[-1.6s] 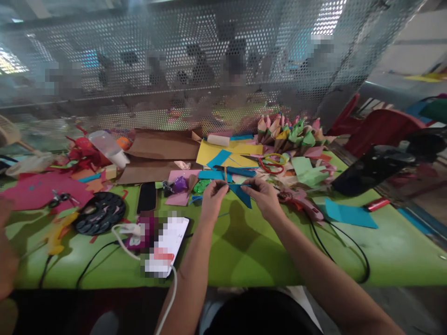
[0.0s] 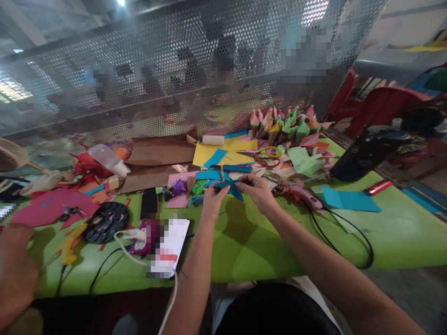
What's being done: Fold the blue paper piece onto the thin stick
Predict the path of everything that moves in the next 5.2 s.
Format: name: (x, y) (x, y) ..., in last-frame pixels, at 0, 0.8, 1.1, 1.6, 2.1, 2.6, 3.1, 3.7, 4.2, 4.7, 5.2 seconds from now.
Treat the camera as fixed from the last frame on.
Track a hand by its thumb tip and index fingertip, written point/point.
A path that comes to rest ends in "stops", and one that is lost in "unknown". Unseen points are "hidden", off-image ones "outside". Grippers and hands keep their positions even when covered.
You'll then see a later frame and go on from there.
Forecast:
left hand: (232, 185)/(226, 184) (224, 181)/(218, 178) (227, 185)/(223, 184) (228, 185)/(225, 185) (228, 185)/(224, 186) (230, 187)/(228, 187) (229, 185)/(227, 188) (222, 180)/(221, 175) (231, 190)/(233, 187) stops
right hand: (233, 184)/(237, 184) (232, 191)/(234, 190) (234, 186)/(235, 185) (232, 184)/(241, 189) (233, 185)/(235, 181) (235, 184)/(235, 182) (233, 188)/(230, 179) (238, 180)/(245, 185) stops

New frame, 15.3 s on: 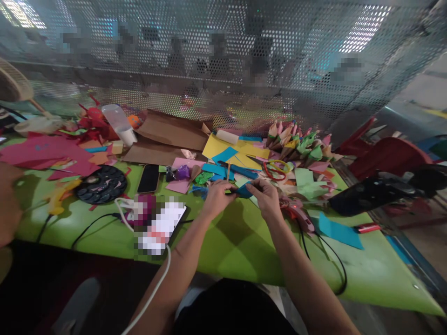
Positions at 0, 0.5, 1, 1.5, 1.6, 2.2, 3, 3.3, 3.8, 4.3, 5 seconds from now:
folded blue paper piece with thin stick: (244, 190) (244, 190) (243, 188) (242, 185) (241, 186) (241, 185) (241, 184) (239, 178) (235, 181) (235, 186) (236, 192)
left hand: (235, 194)/(237, 192) (235, 194)/(237, 191) (235, 193)/(237, 191) (235, 190)/(235, 188) (235, 190)/(235, 188) (235, 190)/(236, 188) (232, 185)/(232, 175) (228, 176)/(226, 176) (234, 181)/(229, 185) (232, 179)/(226, 187) (239, 186)/(234, 183)

